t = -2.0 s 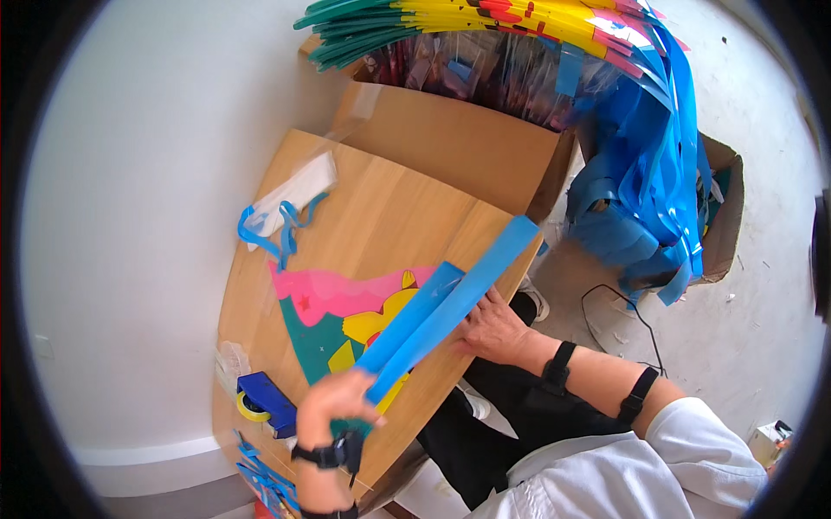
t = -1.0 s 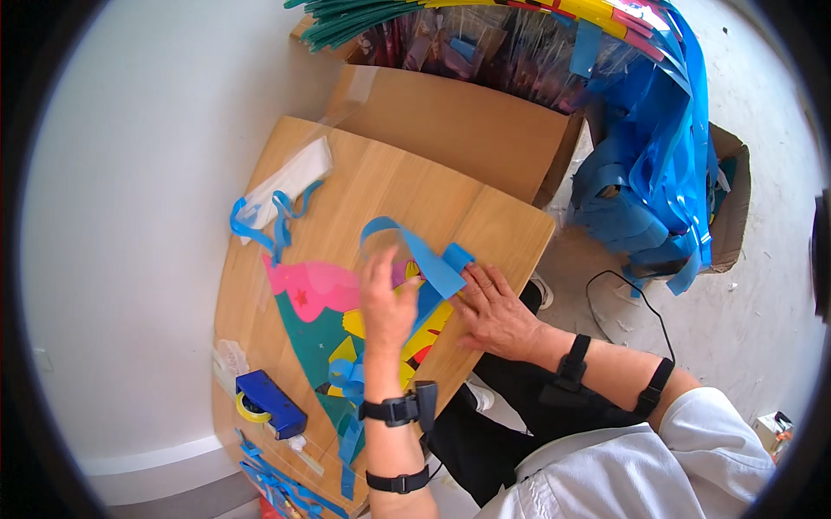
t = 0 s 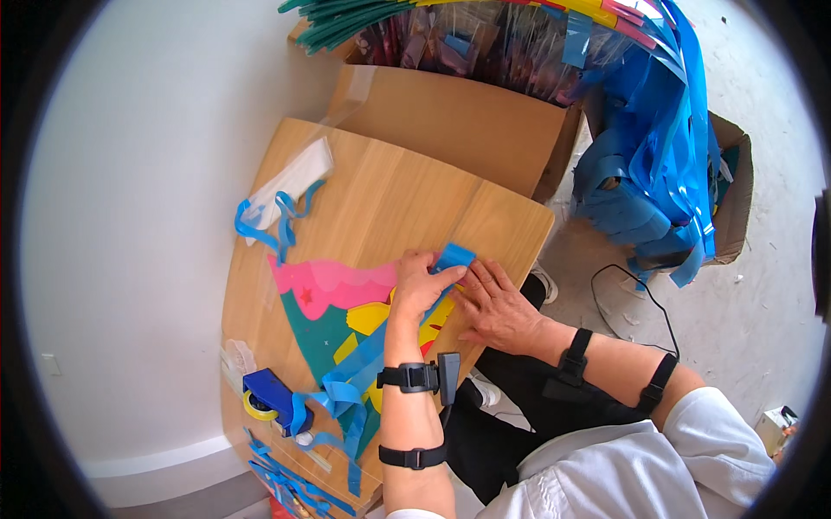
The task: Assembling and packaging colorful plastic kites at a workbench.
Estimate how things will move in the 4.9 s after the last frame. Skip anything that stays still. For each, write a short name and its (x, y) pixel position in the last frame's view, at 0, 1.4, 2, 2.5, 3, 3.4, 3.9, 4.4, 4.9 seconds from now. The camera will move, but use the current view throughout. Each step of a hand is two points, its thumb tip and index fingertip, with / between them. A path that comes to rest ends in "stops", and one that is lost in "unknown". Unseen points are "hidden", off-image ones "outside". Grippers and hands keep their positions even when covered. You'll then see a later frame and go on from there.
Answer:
colorful cartoon kite with blue tails: (357, 319) (365, 330) (371, 335) stops
left hand: (454, 271)/(442, 264) (389, 385)/(377, 383) (387, 396)/(380, 402) (387, 408)/(375, 407) (294, 425)/(288, 418) (338, 386)/(313, 366) (394, 399)/(360, 401) (409, 409)/(379, 396) (418, 404)/(379, 396)
right hand: (466, 337)/(459, 289) (462, 304)/(447, 256) (469, 300)/(455, 249) (419, 427)/(387, 396) (418, 423)/(389, 391) (421, 420)/(394, 389) (418, 427)/(389, 398) (410, 424)/(386, 398) (400, 311)/(392, 308)

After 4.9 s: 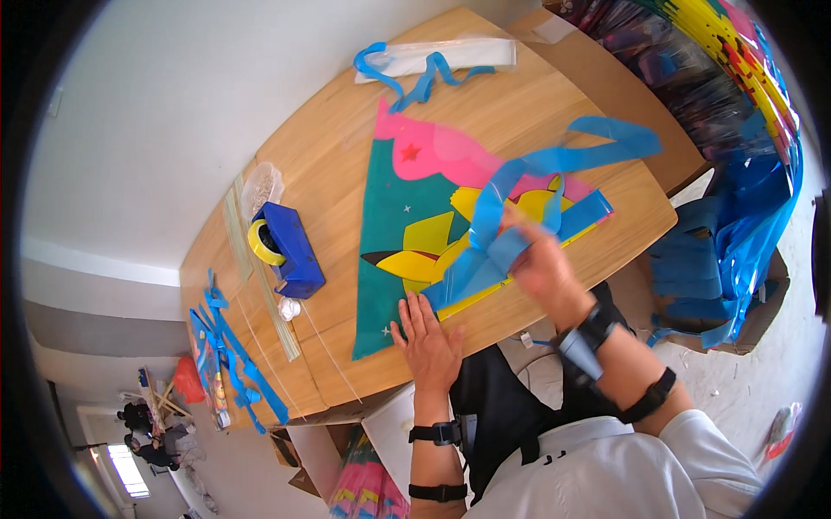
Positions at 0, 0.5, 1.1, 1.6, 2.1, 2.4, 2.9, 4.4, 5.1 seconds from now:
right hand: (516, 216)/(503, 211) (593, 172)/(585, 140) (571, 204)/(559, 186) (562, 204)/(562, 191) (582, 221)/(580, 207) (589, 221)/(587, 203) (596, 208)/(596, 197) (591, 212)/(594, 189) (564, 285)/(563, 260)

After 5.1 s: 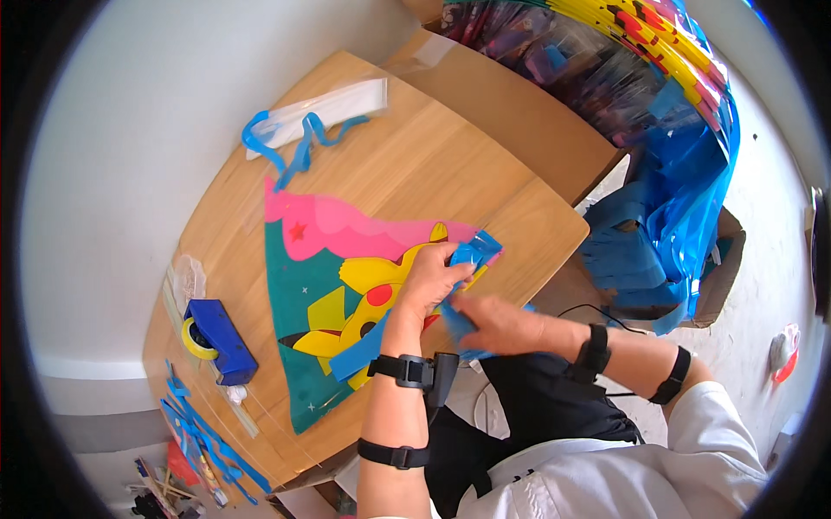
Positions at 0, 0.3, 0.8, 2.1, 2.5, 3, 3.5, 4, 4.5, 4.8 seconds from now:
left hand: (464, 258)/(469, 254) (462, 269)/(470, 254) (390, 330)/(391, 321) (338, 354)/(339, 342) (340, 355)/(337, 332) (391, 298)/(384, 293) (390, 297)/(384, 294) (337, 346)/(326, 342) (384, 345)/(356, 319) (361, 366)/(327, 341)
right hand: (469, 333)/(465, 306) (467, 263)/(464, 260) (455, 266)/(456, 253) (447, 246)/(451, 240) (439, 252)/(447, 245) (458, 245)/(456, 239) (443, 302)/(419, 274) (430, 322)/(408, 288) (431, 320)/(409, 286) (457, 297)/(437, 252)

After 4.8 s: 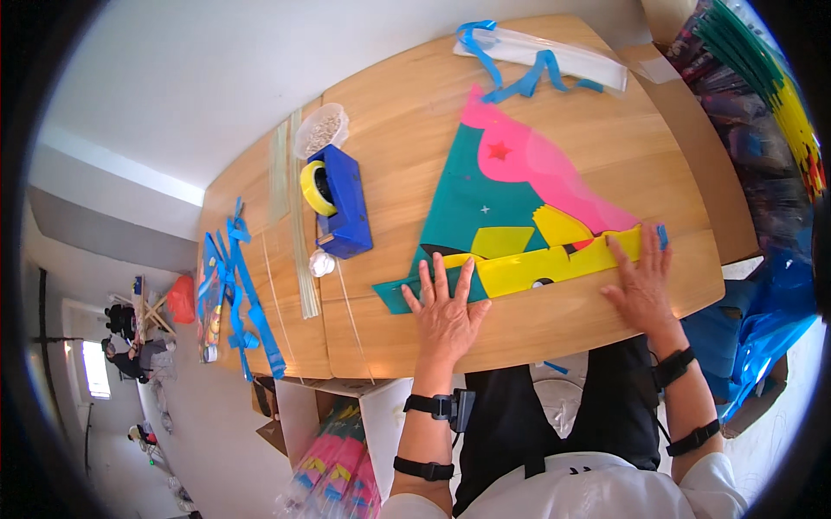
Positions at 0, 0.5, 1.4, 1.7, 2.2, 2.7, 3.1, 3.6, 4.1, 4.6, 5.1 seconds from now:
bunch of thin pale rods: hidden hidden (287, 220) (256, 220) (378, 179) (385, 174) stops
single thin pale rod: hidden hidden hidden hidden hidden (373, 174) (362, 154) (542, 265) (531, 265) (541, 266) (536, 261)
left hand: (484, 302)/(468, 260) (443, 292)/(426, 265) (295, 289)/(295, 290) (279, 297)/(282, 300) (367, 310)/(366, 307) (356, 299)/(357, 296) (348, 299)/(349, 292) (402, 304)/(406, 294) (420, 301)/(422, 285) (454, 290)/(458, 284) (461, 288)/(463, 286)
right hand: (607, 287)/(616, 238) (541, 321)/(541, 276) (539, 322)/(541, 279) (535, 322)/(536, 278) (530, 321)/(531, 277) unknown

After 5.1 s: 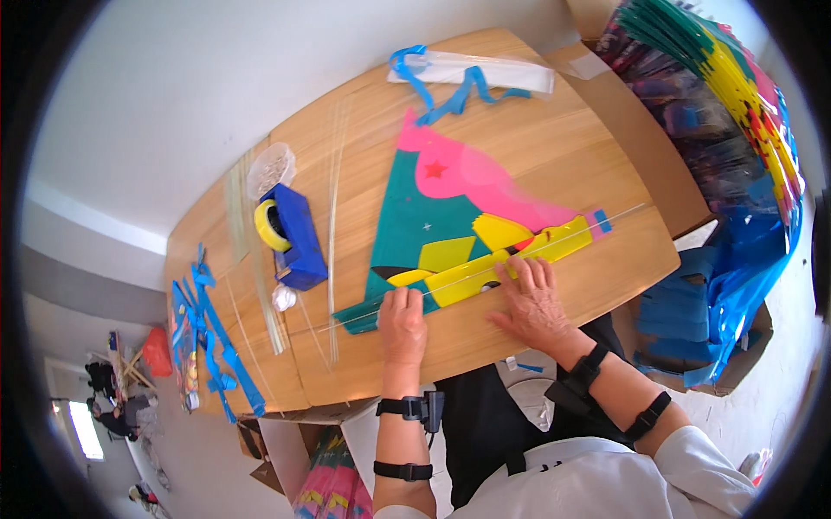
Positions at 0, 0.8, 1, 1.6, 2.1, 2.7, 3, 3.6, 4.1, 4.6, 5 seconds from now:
colorful cartoon kite with blue tails: (465, 234) (465, 234) (465, 234) (465, 234) (465, 234) (465, 234) (465, 234) (461, 233) (471, 283) (501, 280) (503, 288)
single thin pale rod: (483, 269) (483, 273) (483, 273) (483, 273) (483, 273) (483, 273) (483, 273) (481, 271) (498, 330) (508, 329) (519, 325)
left hand: (416, 304)/(417, 302) (282, 262)/(283, 265) (279, 266)/(278, 270) (286, 280)/(286, 282) (323, 275)/(323, 279) (476, 273)/(470, 272) (474, 269)/(456, 267) (451, 268)/(436, 260) (396, 319)/(391, 313) (395, 337)/(410, 311) (395, 339)/(414, 314)
right hand: (491, 316)/(501, 266) (496, 312)/(505, 264) (495, 313)/(504, 265) (495, 311)/(506, 263) (496, 315)/(503, 265) (490, 321)/(499, 271) (488, 320)/(498, 272) (500, 292)/(500, 282) (520, 338)/(520, 331) (514, 339)/(517, 330) (515, 339)/(516, 299)

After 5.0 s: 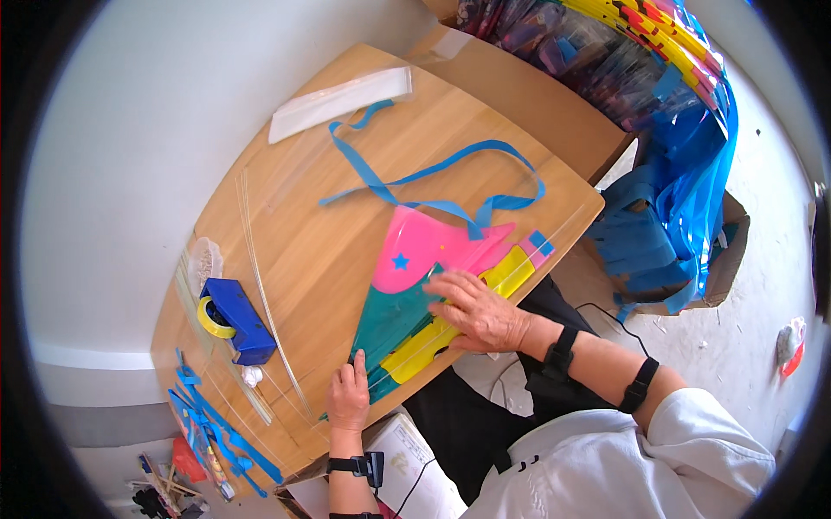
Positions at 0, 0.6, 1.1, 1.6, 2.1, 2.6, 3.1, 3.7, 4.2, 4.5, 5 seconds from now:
left hand: (354, 378)/(360, 351) (322, 395)/(321, 391) (490, 219)/(466, 210) (493, 217)/(457, 213) (401, 250)/(398, 247) (301, 349)/(269, 332) (463, 258)/(442, 263) (450, 272)/(438, 272) (395, 325)/(387, 315) (356, 353)/(353, 356) (368, 353)/(360, 356)
right hand: (455, 343)/(435, 308) (452, 343)/(437, 278) (461, 325)/(443, 286) (458, 327)/(439, 286) (446, 330)/(441, 274) (445, 331)/(444, 274) (449, 332)/(448, 279) (459, 301)/(465, 255) (446, 299)/(461, 246) (451, 294)/(466, 242) (421, 358)/(400, 324)

